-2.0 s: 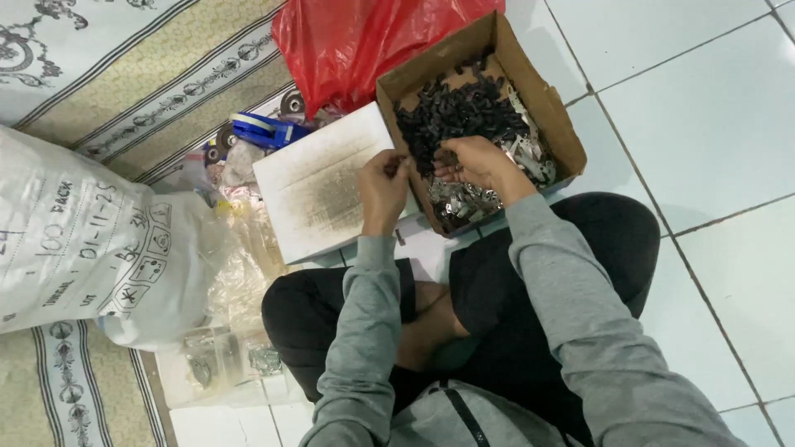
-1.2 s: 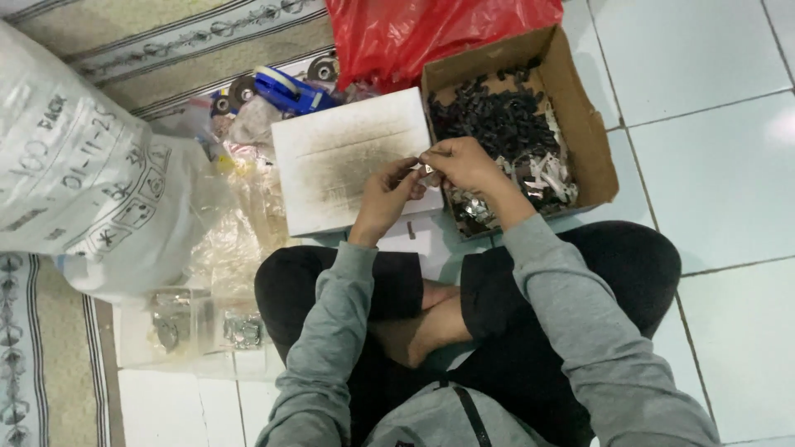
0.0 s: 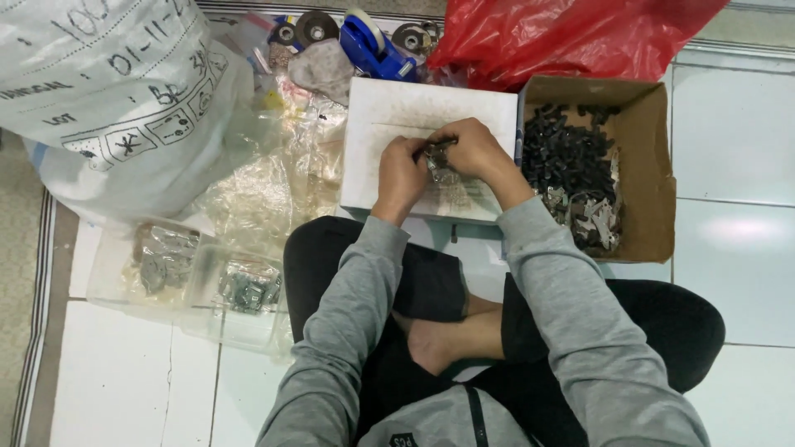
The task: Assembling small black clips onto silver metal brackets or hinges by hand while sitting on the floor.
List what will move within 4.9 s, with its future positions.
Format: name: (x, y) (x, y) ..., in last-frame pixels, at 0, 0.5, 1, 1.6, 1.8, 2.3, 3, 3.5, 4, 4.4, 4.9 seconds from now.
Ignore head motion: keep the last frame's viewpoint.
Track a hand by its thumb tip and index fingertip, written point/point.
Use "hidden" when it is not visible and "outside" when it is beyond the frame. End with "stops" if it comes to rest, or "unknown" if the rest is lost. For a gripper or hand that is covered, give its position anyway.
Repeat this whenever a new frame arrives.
small bunch of silver metal brackets: hidden hidden hidden hidden hidden (549, 213) (561, 214) (521, 186) (442, 156) hidden hidden
left hand: (423, 155)/(426, 146) (433, 160)/(439, 149) (551, 211)/(563, 205) (554, 208)/(563, 202) (555, 210)/(563, 203) (555, 212)/(560, 203) (562, 205)/(559, 200) (525, 193)/(520, 179) (433, 156)/(442, 140) (427, 155)/(440, 133) (521, 231)/(543, 228)
right hand: (444, 153)/(429, 143) (549, 169)/(540, 157) (545, 236)/(546, 209) (533, 237)/(535, 221) (525, 241)/(529, 225) (553, 234)/(549, 227) (572, 214)/(568, 204) (526, 191)/(526, 182) (449, 156)/(441, 143) (487, 151)/(477, 140) (537, 245)/(538, 224)

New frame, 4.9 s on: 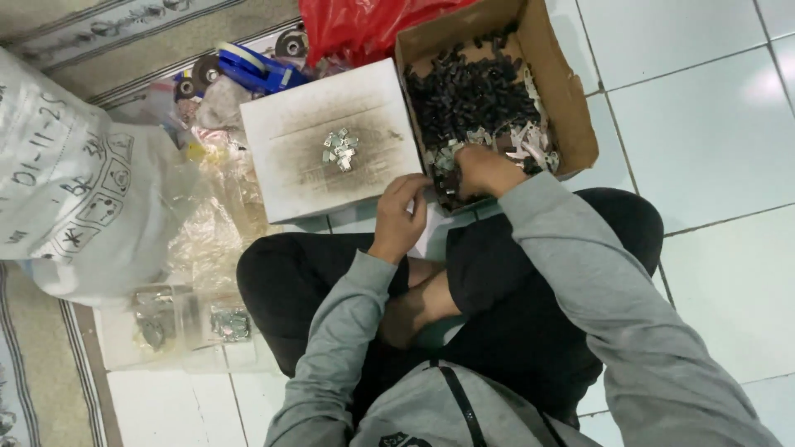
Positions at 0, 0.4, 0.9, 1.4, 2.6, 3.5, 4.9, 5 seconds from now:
small bunch of silver metal brackets: hidden hidden (456, 150) (468, 144) (332, 142) hidden hidden hidden
left hand: (418, 189)/(434, 179) (426, 184)/(442, 179) (437, 151)/(447, 137) (460, 153)/(462, 142) (323, 157)/(317, 135) (381, 164)/(378, 146) (474, 161)/(467, 147) (473, 151)/(466, 145)
right hand: (463, 193)/(462, 173) (461, 180)/(449, 174) (460, 166)/(463, 158) (476, 138)/(469, 135) (349, 136)/(335, 132) (471, 141)/(466, 131) (472, 164)/(474, 154) (474, 161)/(475, 153)

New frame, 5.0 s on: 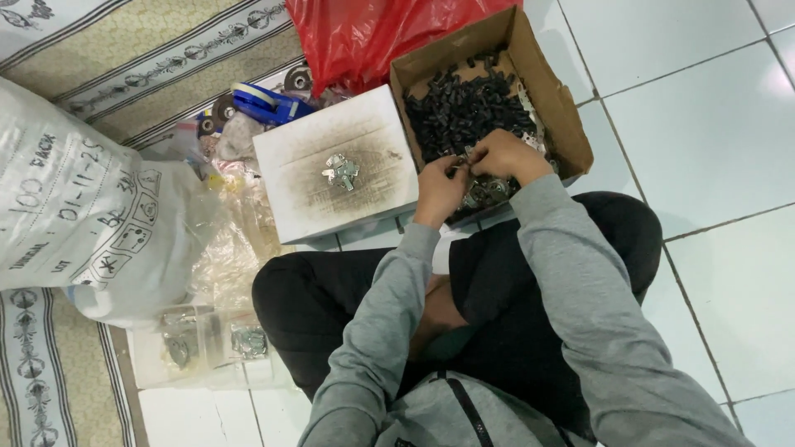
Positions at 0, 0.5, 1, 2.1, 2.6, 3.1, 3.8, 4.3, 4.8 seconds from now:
small bunch of silver metal brackets: (461, 161) (374, 165) hidden hidden hidden hidden hidden hidden hidden
small clear plastic bag: hidden hidden hidden hidden hidden hidden (331, 231) (351, 215) (339, 232)
left hand: (465, 163)/(460, 157) (370, 165)/(373, 161) (303, 174)/(302, 167) (266, 216)/(260, 209) (264, 188)/(254, 181) (265, 184)/(269, 182) (320, 228)/(322, 226) (340, 231)/(342, 227) (344, 236)/(343, 234)
right hand: (469, 172)/(471, 164) (380, 170)/(377, 161) (344, 152)/(334, 146) (378, 204)/(373, 189) (372, 195)/(368, 188) (370, 193)/(367, 188) (345, 214)/(343, 194) (365, 197)/(366, 196) (337, 249)/(340, 232)

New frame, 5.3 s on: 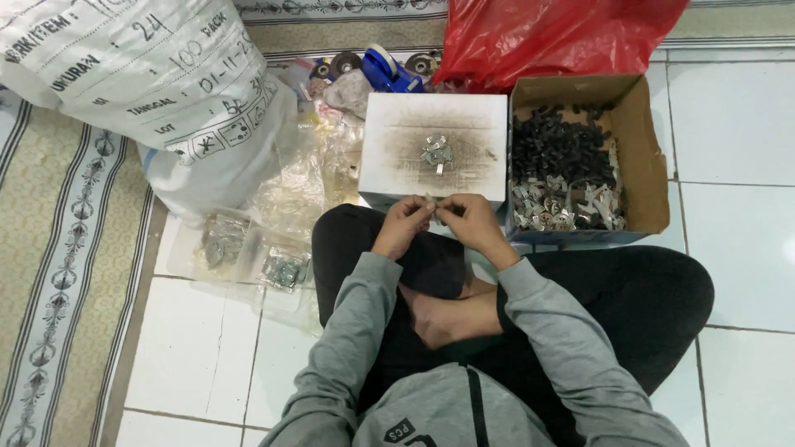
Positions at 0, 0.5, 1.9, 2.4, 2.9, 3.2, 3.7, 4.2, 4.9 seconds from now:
small clear plastic bag: (432, 206) (436, 204) (432, 185) (429, 187) (416, 177) (397, 150) stops
left hand: (434, 204)/(431, 211) (435, 202)/(438, 205) (443, 205)/(427, 150) (444, 197)/(437, 168) (433, 181)/(421, 155) (412, 153)/(397, 128) stops
right hand: (437, 211)/(434, 209) (445, 202)/(440, 201) (447, 188)/(447, 183) (438, 184)/(442, 178) (440, 166)/(440, 163) (428, 176)/(450, 141) (432, 157)/(432, 144) (434, 128)/(431, 119) (397, 137)/(393, 132)

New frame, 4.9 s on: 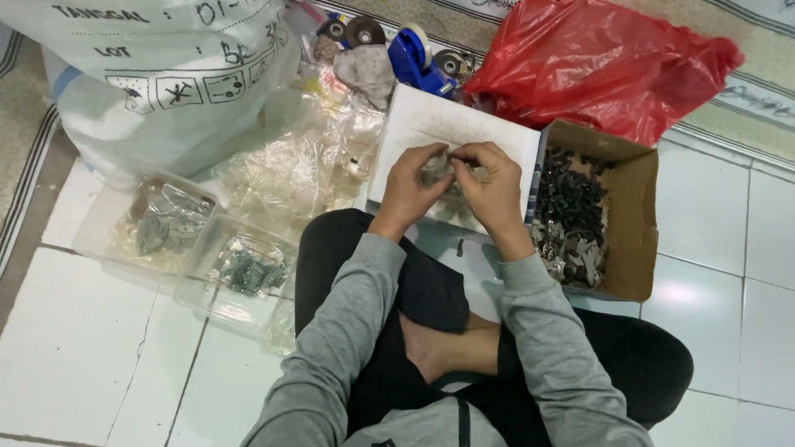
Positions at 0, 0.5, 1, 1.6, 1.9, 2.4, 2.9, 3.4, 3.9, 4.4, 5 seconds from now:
left hand: (455, 178)/(446, 145) (450, 165)/(434, 134) (454, 172)/(441, 142) (455, 177)/(445, 144) (457, 180)/(448, 146) (458, 179)/(448, 147) (458, 176)/(446, 146) (456, 177)/(447, 146) (453, 168)/(439, 139) (456, 170)/(441, 142) (463, 176)/(451, 144)
right hand: (455, 160)/(453, 154) (446, 189)/(462, 148) (461, 174)/(458, 160) (470, 156)/(473, 139) (464, 163)/(455, 155) (456, 152)/(450, 137) (456, 144)/(461, 139) (454, 158)/(459, 153) (453, 215)/(488, 166) (461, 175)/(465, 160) (485, 154)/(490, 142)

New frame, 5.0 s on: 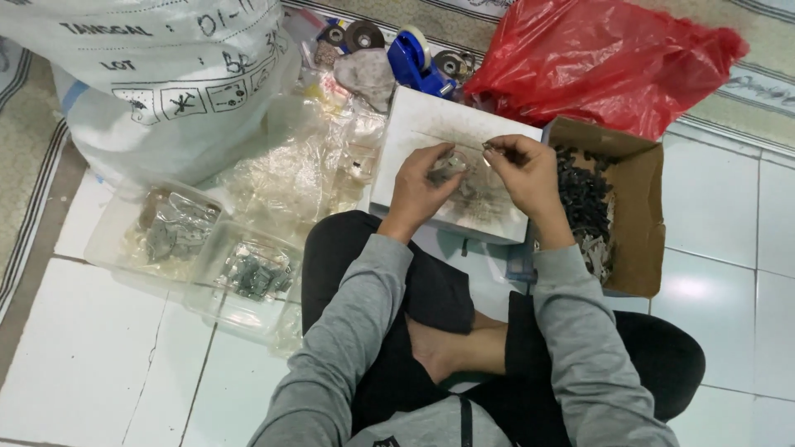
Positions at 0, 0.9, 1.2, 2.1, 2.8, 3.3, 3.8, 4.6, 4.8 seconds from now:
small clear plastic bag: (446, 166) (445, 164) (439, 165) (438, 171) (437, 162) (437, 164) (439, 166) (428, 157) (435, 162)
left hand: (465, 176)/(452, 144) (460, 171)/(449, 144) (454, 169)/(442, 143) (452, 178)/(445, 149) (448, 163)/(438, 140) (449, 169)/(440, 144) (453, 174)/(442, 147) (447, 161)/(433, 138) (454, 167)/(440, 143)
right hand: (485, 153)/(490, 140) (471, 189)/(490, 177) (459, 190)/(469, 176) (450, 160)/(452, 152) (450, 176)/(457, 155) (458, 168)/(460, 159) (465, 139)/(469, 125) (447, 164)/(440, 150) (457, 195)/(456, 169)

